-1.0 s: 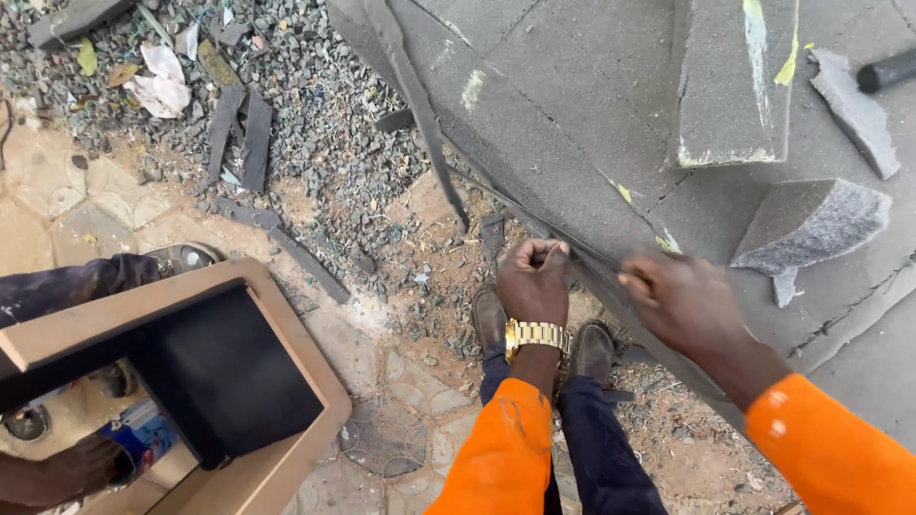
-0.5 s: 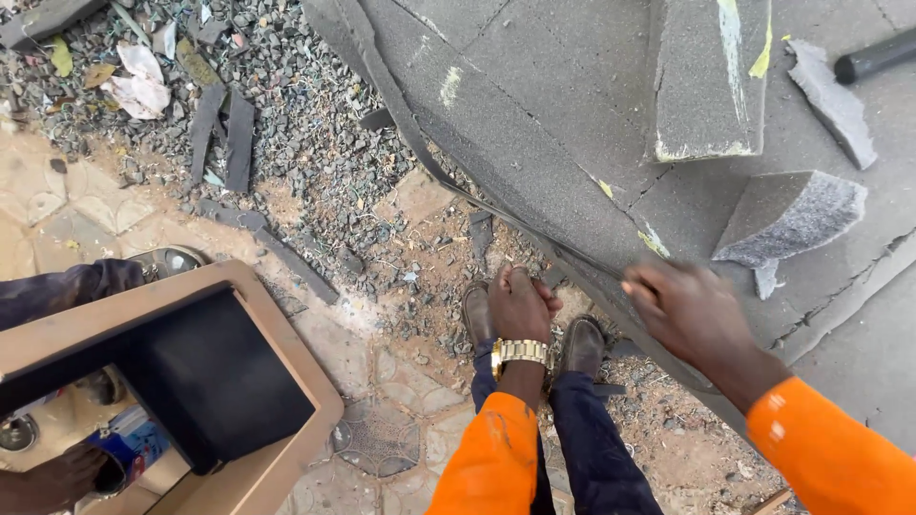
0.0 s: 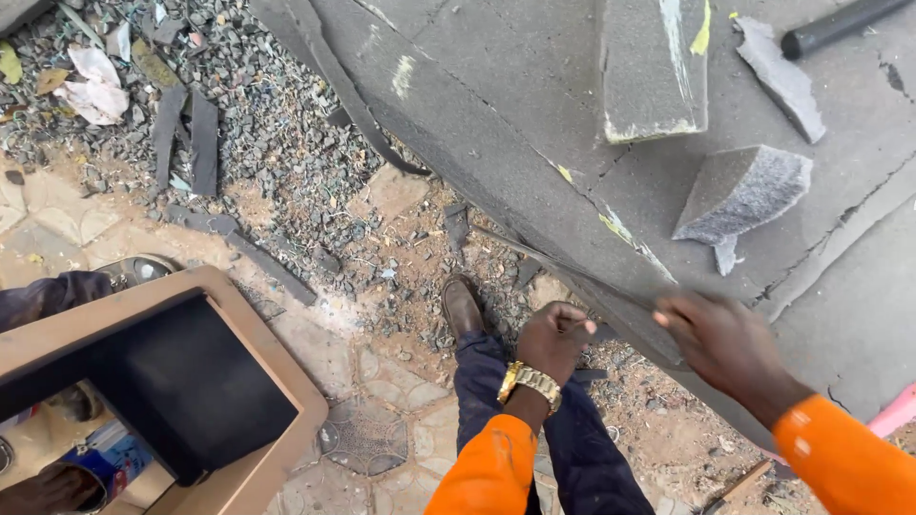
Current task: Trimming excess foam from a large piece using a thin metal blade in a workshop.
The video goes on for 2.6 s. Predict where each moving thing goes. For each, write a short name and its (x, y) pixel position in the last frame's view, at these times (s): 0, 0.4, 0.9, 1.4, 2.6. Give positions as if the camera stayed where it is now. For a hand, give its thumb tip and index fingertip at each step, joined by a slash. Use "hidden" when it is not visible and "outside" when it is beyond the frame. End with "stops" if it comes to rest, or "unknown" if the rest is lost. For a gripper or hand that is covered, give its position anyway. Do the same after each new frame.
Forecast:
thin metal blade: (618, 293) (709, 358) (709, 354) (717, 375) (710, 389)
thin grey foam trimming: (551, 266) (623, 322) (641, 326) (637, 343) hidden
left hand: (588, 325)/(583, 324) (654, 345)/(640, 357) (679, 355)/(675, 377) (680, 360)/(678, 375) (386, 111)/(336, 111)
right hand: (666, 317)/(665, 315) (753, 379)/(754, 379) (762, 378)/(752, 371) (767, 393)/(755, 387) (738, 408)/(737, 410)

